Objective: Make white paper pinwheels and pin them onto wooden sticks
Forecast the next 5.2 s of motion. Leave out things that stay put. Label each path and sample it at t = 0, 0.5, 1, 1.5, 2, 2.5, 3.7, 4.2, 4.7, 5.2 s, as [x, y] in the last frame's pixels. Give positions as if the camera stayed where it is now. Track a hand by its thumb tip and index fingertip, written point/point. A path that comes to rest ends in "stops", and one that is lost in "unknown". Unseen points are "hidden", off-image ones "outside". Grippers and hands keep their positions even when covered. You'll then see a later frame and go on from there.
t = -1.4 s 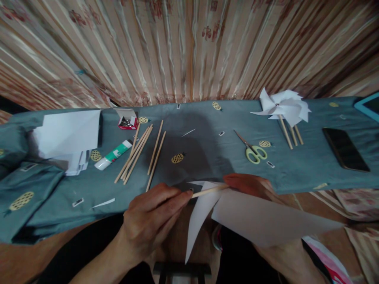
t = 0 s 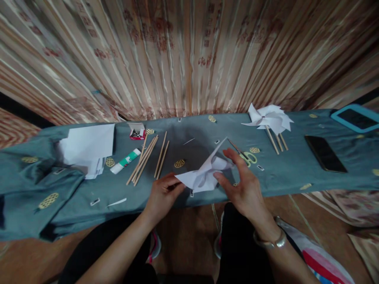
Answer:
white paper pinwheel on a wooden stick: [205, 173] [191, 140] [190, 132] [196, 129] [199, 131] [203, 133] [207, 139] [209, 139] [207, 137] [205, 137]
left hand: [186, 183]/[189, 189] [189, 165]/[185, 162] [192, 156]/[189, 153] [194, 161]/[192, 158] [195, 163]/[193, 160] [199, 164]/[197, 162] [199, 170]/[197, 167] [199, 171]/[198, 168] [201, 170]/[196, 165] [200, 170]/[195, 166]
right hand: [216, 173]/[226, 150] [230, 160]/[231, 152] [181, 181]/[180, 183] [186, 176]/[185, 179] [224, 151]/[222, 155] [221, 151]/[220, 156] [241, 148]/[246, 139] [236, 149]/[233, 148] [229, 151]/[229, 149] [237, 147]/[241, 142]

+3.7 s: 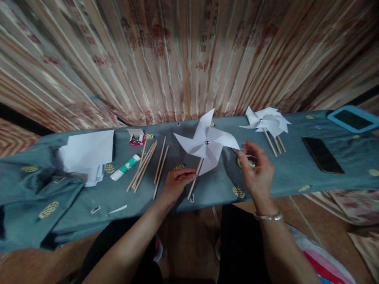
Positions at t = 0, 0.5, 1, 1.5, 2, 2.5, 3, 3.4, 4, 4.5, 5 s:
white paper pinwheel on a wooden stick: [207, 144] [208, 145] [206, 143] [205, 142] [204, 141] [200, 140] [201, 141] [203, 141] [205, 143] stops
right hand: [240, 153]/[244, 144] [235, 154]/[232, 153] [228, 156]/[228, 154] [236, 153]/[239, 147] [225, 158]/[224, 157] [211, 166]/[212, 169] [202, 171]/[204, 177] [227, 161]/[225, 167] [240, 159]/[246, 149] [216, 161]/[215, 159] [216, 161]/[216, 160]

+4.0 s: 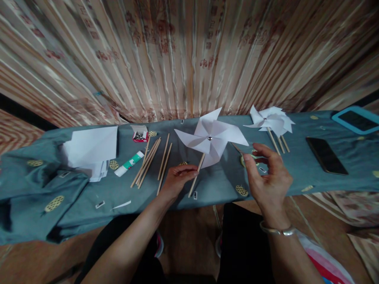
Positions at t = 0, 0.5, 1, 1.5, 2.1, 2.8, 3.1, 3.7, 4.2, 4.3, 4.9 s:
white paper pinwheel on a wooden stick: [210, 140] [211, 142] [211, 143] [211, 143] [211, 143] [212, 145] [215, 147] [211, 145] stops
right hand: [245, 157]/[251, 147] [221, 159]/[219, 157] [221, 159]/[220, 158] [217, 160]/[217, 160] [208, 163]/[209, 169] [248, 154]/[245, 150] [241, 154]/[236, 156] [227, 162]/[226, 164] [216, 166]/[213, 168] [214, 166]/[210, 169] [234, 154]/[236, 148]

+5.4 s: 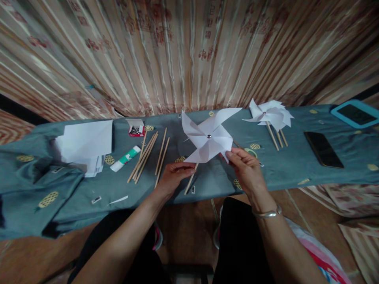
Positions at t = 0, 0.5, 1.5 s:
right hand: [225, 153]/[225, 150] [221, 156]/[219, 161] [203, 165]/[202, 170]

